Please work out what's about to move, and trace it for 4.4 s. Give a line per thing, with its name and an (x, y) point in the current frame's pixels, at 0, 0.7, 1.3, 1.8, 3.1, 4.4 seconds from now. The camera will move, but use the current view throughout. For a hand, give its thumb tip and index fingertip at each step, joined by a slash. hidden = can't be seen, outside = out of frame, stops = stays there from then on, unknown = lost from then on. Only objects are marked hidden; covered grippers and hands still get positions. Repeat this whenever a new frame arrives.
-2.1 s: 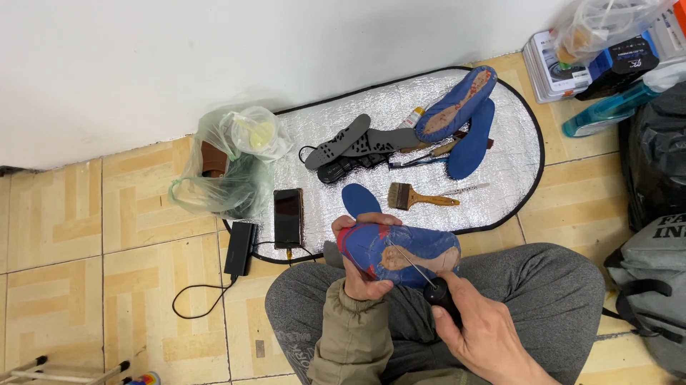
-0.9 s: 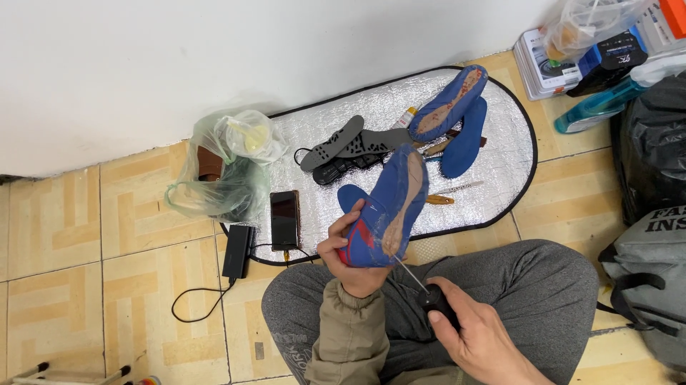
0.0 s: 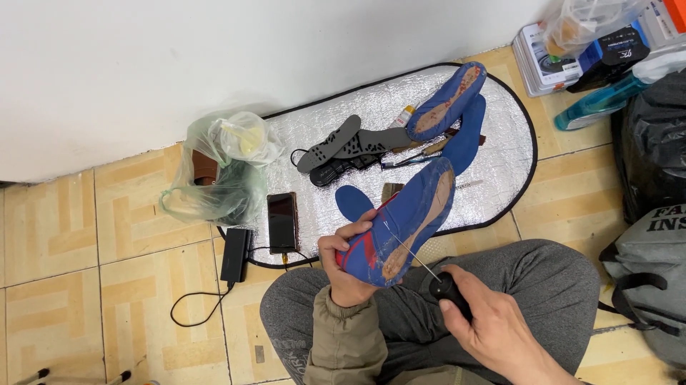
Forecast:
blue shoe with stripped sole: (403, 225) (404, 226) (402, 226) (402, 227) (402, 232) (399, 244)
black-handled tool with thin metal shaft: (446, 290) (443, 294) (448, 294) (445, 296) (447, 287) (471, 278)
left hand: (401, 278)/(348, 248) (398, 272)/(347, 249) (394, 272)/(346, 250) (393, 269)/(348, 251) (395, 289)/(343, 254) (374, 300)/(334, 251)
right hand: (448, 303)/(446, 270) (445, 309)/(443, 274) (449, 309)/(447, 272) (448, 311)/(446, 274) (451, 299)/(447, 266) (471, 295)/(471, 258)

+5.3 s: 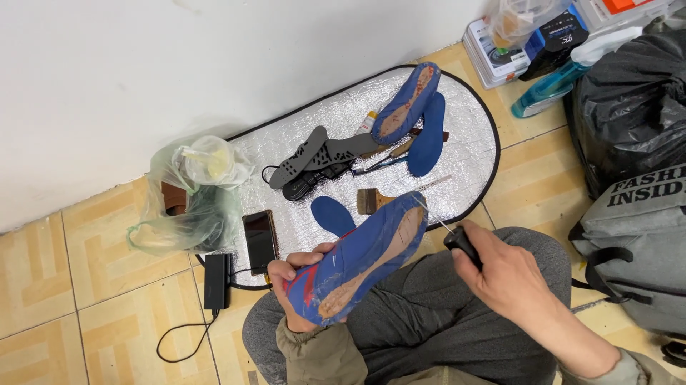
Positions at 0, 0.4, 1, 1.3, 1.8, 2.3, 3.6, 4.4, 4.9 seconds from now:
blue shoe with stripped sole: (359, 260) (352, 256) (319, 216) (333, 216) (331, 217) (341, 225) (342, 228) (342, 224) (341, 222)
black-handled tool with thin metal shaft: (459, 241) (453, 241) (411, 270) (425, 270) (417, 266) (429, 258) (396, 277) stops
left hand: (344, 319)/(295, 277) (284, 286)/(281, 230) (280, 261)/(311, 157) (280, 223)/(316, 182) (286, 215)/(319, 185) (297, 222)/(329, 190) (302, 228)/(328, 195) (304, 227)/(324, 193) (302, 226)/(323, 192)
right hand: (460, 254)/(463, 225) (437, 243)/(436, 218) (416, 286)/(400, 255) (433, 287)/(419, 245) (425, 278)/(410, 241) (438, 271)/(423, 236) (403, 289)/(389, 256) (408, 287)/(395, 254) (408, 288)/(395, 256)

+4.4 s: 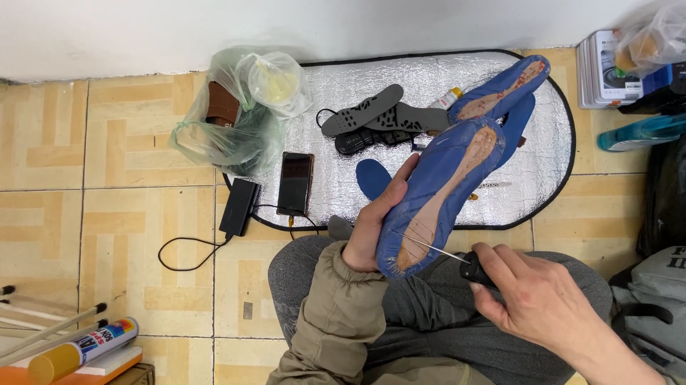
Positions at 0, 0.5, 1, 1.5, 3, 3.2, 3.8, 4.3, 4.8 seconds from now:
black-handled tool with thin metal shaft: (476, 268) (474, 269) (471, 273) (470, 266) (471, 264) (477, 259) (504, 233) (512, 243) (523, 238)
left hand: (401, 187)/(419, 158) (401, 186)/(418, 157) (402, 186)/(420, 157) (401, 186)/(418, 158) (406, 189)/(423, 161) (407, 192)/(422, 160) (407, 199)/(423, 157) (397, 211)/(422, 161) (392, 212)/(417, 161)
right hand: (481, 282)/(478, 246) (480, 284)/(477, 248) (475, 287)/(473, 249) (476, 279)/(473, 245) (477, 276)/(477, 240) (482, 271)/(483, 235) (503, 246)/(518, 207) (512, 263)/(520, 218) (523, 254)/(537, 214)

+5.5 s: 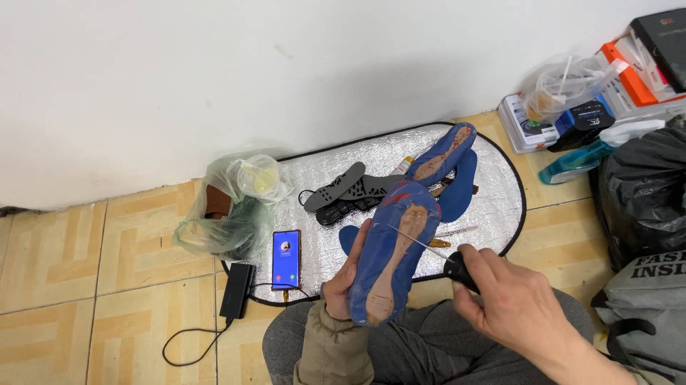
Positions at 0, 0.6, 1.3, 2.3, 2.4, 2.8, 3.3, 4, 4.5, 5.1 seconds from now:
blue shoe with stripped sole: (393, 251) (406, 232) (392, 242) (442, 252) (450, 249) (437, 249) (434, 252) (437, 250) (437, 253) (426, 254)
black-handled tool with thin metal shaft: (460, 268) (496, 254) (436, 293) (461, 284) (467, 273) (454, 262) (452, 264) (456, 261) (456, 263) (449, 265)
smartphone: (286, 260) (286, 260) (286, 260) (286, 260) (286, 260) (286, 260) (283, 251) (279, 236) (268, 224) (266, 230)
left hand: (358, 270)/(374, 222) (368, 256)/(387, 214) (354, 262)/(373, 218) (430, 262)/(415, 229) (413, 267)/(405, 233) (275, 269)/(261, 251) (284, 273)/(265, 251) (297, 240)/(267, 233) (285, 224)/(252, 227) (406, 240)/(391, 226)
right hand: (469, 278)/(472, 238) (495, 263)/(497, 237) (438, 300)/(440, 268) (461, 250)/(445, 251) (461, 254)/(449, 244) (447, 256)/(442, 249) (445, 259)/(441, 251) (449, 259)/(445, 251) (448, 260)/(445, 252) (441, 262)/(441, 257)

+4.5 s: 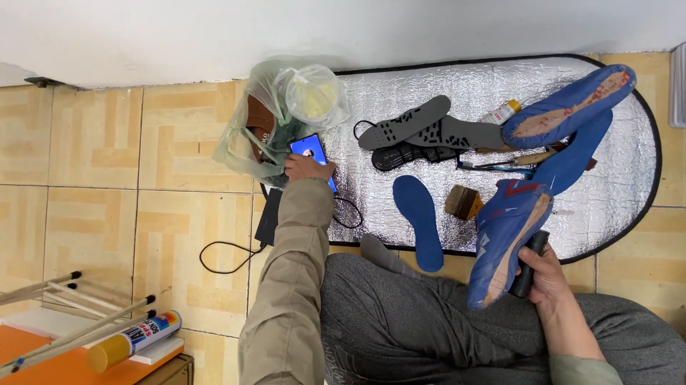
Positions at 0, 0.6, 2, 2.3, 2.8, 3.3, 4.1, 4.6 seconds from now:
blue shoe with stripped sole: (509, 241) (504, 248) (483, 251) (468, 258) (461, 253) (460, 233) (452, 214) (453, 221)
black-handled tool with thin metal shaft: (531, 259) (524, 262) (529, 275) (537, 315) (558, 303) (543, 248) (502, 255) (506, 268)
smartphone: (313, 164) (312, 178) stops
left hand: (331, 163)/(295, 160) (494, 238)/(469, 206) (474, 234)/(468, 213) (435, 233)/(470, 215) (440, 224)/(469, 207) (437, 195)/(471, 216) (421, 192)/(451, 183) (423, 196)/(451, 187)
right hand: (522, 254)/(519, 241) (514, 256)/(516, 249) (527, 269)/(519, 243) (536, 331)/(538, 291) (558, 315)/(565, 271) (545, 262)/(549, 221) (507, 264)/(507, 236) (512, 280)/(506, 251)

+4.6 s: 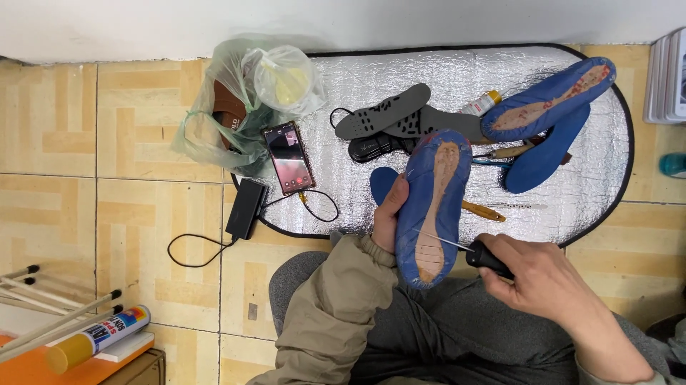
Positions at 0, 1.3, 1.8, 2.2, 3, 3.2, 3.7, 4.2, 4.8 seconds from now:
blue shoe with stripped sole: (433, 209) (432, 214) (439, 219) (436, 218) (442, 224) (440, 228) (441, 230) (451, 225) (435, 226)
black-handled tool with thin metal shaft: (483, 257) (489, 247) (499, 245) (496, 249) (492, 248) (508, 233) (517, 222) (500, 237) (492, 234)
left hand: (402, 183)/(433, 173) (402, 186)/(438, 182) (414, 194)/(432, 183) (408, 190)/(430, 184) (418, 198)/(437, 187) (419, 199)/(439, 190) (421, 204)/(442, 187) (435, 220)/(440, 184) (448, 233)/(426, 199)
right hand: (488, 269)/(484, 240) (493, 261)/(487, 229) (500, 257)/(500, 222) (497, 260)/(497, 226) (494, 262)/(492, 227) (508, 245)/(514, 209) (517, 231)/(528, 204) (504, 241)/(489, 212) (490, 245)/(490, 212)

